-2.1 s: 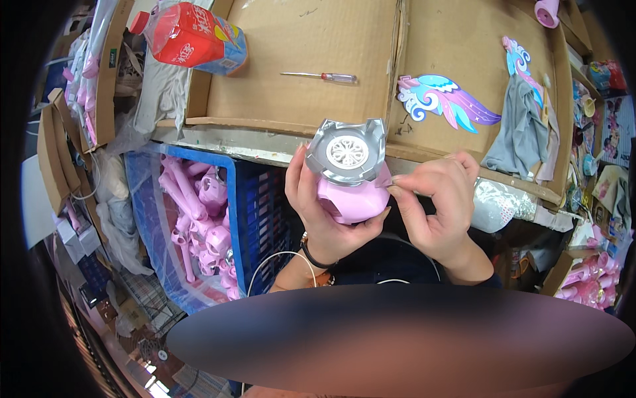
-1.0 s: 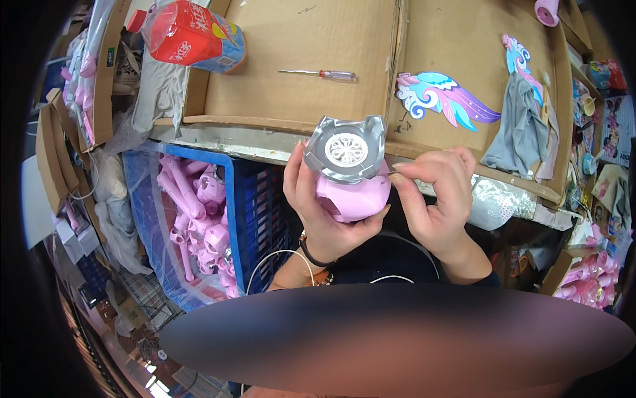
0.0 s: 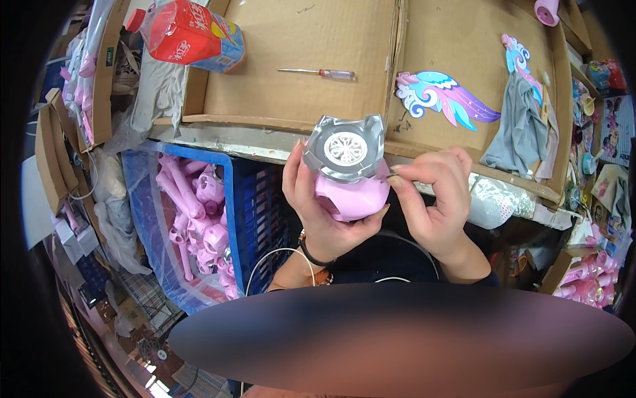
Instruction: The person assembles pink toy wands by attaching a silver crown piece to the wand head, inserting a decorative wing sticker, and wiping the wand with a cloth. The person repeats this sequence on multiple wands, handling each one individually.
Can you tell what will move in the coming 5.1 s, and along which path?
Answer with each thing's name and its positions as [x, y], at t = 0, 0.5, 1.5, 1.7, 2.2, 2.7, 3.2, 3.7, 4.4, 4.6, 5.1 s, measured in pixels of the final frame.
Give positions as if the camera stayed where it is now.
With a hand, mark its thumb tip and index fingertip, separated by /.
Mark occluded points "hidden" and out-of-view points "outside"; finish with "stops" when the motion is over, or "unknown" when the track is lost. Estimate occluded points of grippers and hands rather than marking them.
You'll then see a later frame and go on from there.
pink toy wand with silver crown: [349, 178] [349, 178] [336, 174] [337, 174] [340, 173] [343, 173] [344, 171] hidden hidden hidden [346, 172]
small blade with yellow handle: [391, 175] [391, 173] [410, 199] [372, 206] [385, 179] [375, 177] [378, 182] [383, 179] [384, 189] [386, 182] [386, 182]
left hand: [379, 206]/[306, 154] [379, 207]/[305, 155] [360, 212]/[289, 149] unknown
right hand: [396, 180]/[402, 175] [395, 181]/[401, 176] [402, 203]/[408, 191] [376, 211]/[379, 198] [398, 180]/[396, 170] [385, 180]/[387, 175] [385, 183]/[390, 179] [389, 180]/[392, 177] stops

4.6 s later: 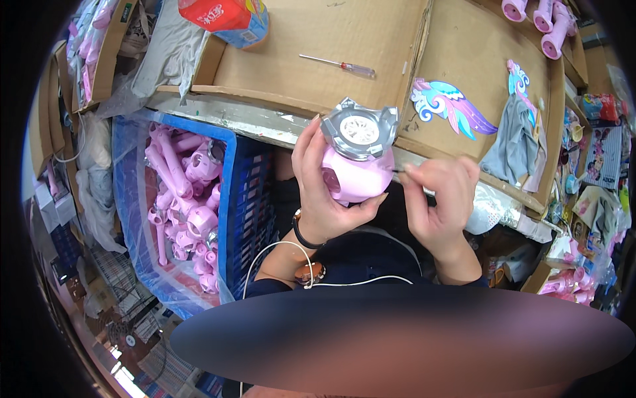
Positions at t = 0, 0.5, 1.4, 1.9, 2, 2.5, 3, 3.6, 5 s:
small blade with yellow handle: [399, 172] [398, 172] [401, 165] [397, 170] [400, 164] [400, 167] [399, 170] [527, 128] [445, 146]
right hand: [401, 175]/[409, 170] [400, 173]/[408, 168] [403, 173]/[410, 168] [401, 173]/[408, 168] [401, 171]/[409, 166] [402, 171]/[410, 166] [401, 173]/[410, 169] [518, 136]/[524, 126] [519, 137]/[526, 134]

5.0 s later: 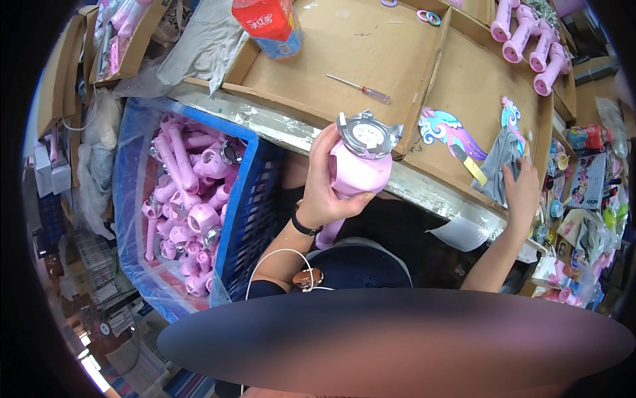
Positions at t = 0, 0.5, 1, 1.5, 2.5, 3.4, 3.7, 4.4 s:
small blade with yellow handle: [471, 167] [471, 167] [471, 167] [433, 157] [397, 174] [399, 172] [395, 174] [399, 166]
gray-blue wiping cloth: [500, 167] [463, 188] [512, 170] [506, 162] stops
right hand: [509, 164]/[515, 162] [397, 183]/[400, 175] [578, 171]/[577, 165] [444, 169]/[447, 153] [399, 179]/[411, 178] [399, 177]/[411, 177] [395, 180]/[407, 177] [396, 174]/[410, 173]

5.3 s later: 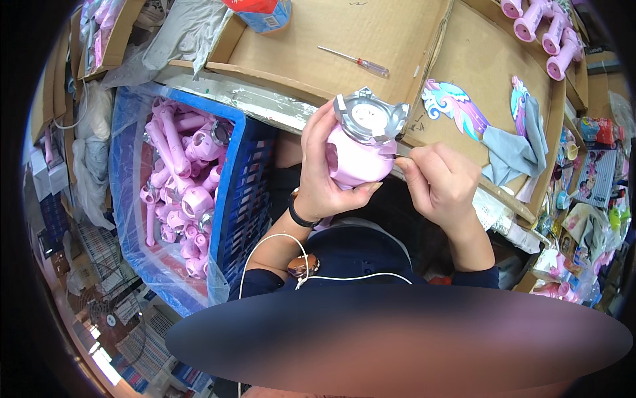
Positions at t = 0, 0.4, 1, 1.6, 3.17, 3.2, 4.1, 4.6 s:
pink toy wand with silver crown: hidden hidden [355, 172] [330, 172] [340, 206] [340, 205] [333, 195] [275, 187]
small blade with yellow handle: [399, 156] [402, 146] [495, 123] [507, 160] stops
right hand: [398, 165]/[412, 162] [402, 158]/[415, 157] [498, 129]/[499, 130] [351, 265]/[333, 224] [417, 138]/[418, 132] [406, 139]/[405, 135] [500, 118]/[511, 114] [461, 85]/[456, 72]

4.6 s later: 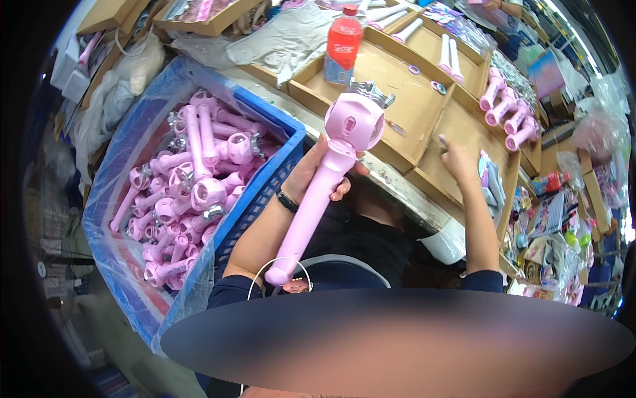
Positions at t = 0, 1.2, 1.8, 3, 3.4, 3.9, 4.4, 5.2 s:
pink toy wand with silver crown: [326, 179] [351, 190] [347, 185] [324, 185] [337, 189] [348, 193] [343, 195] [322, 194]
blue, pink and purple decorative wing: hidden [440, 184] [432, 171] [415, 177] [425, 194] [427, 192] [424, 193] [413, 168]
left hand: [317, 133]/[358, 147] [367, 201]/[354, 176] [361, 197]/[349, 168] [295, 159]/[341, 179] [310, 155]/[358, 182] [351, 189]/[358, 196] [342, 185]/[350, 193] [314, 169]/[333, 177]
right hand: [447, 153]/[443, 146] [393, 186]/[378, 195] [391, 182]/[381, 194] [383, 189]/[368, 209] [377, 193]/[366, 202] [379, 188]/[368, 195] [381, 195]/[367, 216] [384, 184]/[383, 210]

